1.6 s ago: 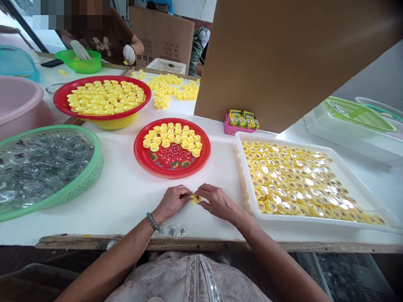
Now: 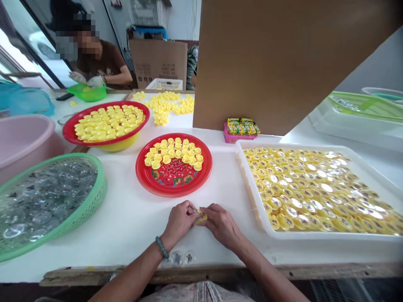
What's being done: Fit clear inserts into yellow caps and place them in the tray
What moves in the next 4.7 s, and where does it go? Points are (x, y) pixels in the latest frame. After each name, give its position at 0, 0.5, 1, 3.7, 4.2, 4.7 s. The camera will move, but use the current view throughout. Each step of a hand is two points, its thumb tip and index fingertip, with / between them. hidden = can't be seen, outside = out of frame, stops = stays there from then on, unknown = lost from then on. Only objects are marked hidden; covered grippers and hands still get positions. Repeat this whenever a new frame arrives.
yellow cap: (202, 218) (202, 216) (202, 215) (379, 188) hidden hidden
clear round insert: (202, 216) (202, 214) (203, 214) (382, 187) hidden hidden
yellow cap: hidden hidden (180, 154) hidden hidden (212, 204)
left hand: (200, 211)/(196, 210) (180, 162)/(184, 162) (179, 161)/(181, 162) unknown
right hand: (203, 219)/(198, 211) (202, 222)/(199, 209) (202, 221)/(202, 216) (380, 198)/(376, 195) (395, 193)/(385, 184) (303, 224)/(292, 217)

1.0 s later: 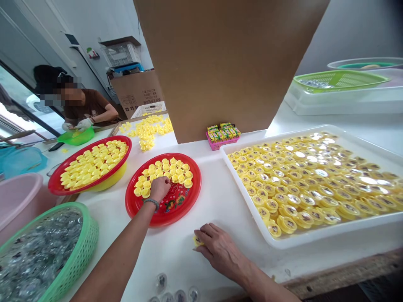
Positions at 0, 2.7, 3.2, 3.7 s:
yellow cap: (198, 241) (374, 162) hidden hidden
clear round insert: (198, 239) (376, 160) hidden hidden
yellow cap: (168, 177) hidden hidden (204, 226)
right hand: (198, 248)/(198, 242) (379, 173)/(373, 170) (389, 164)/(376, 158) (292, 232)/(280, 226)

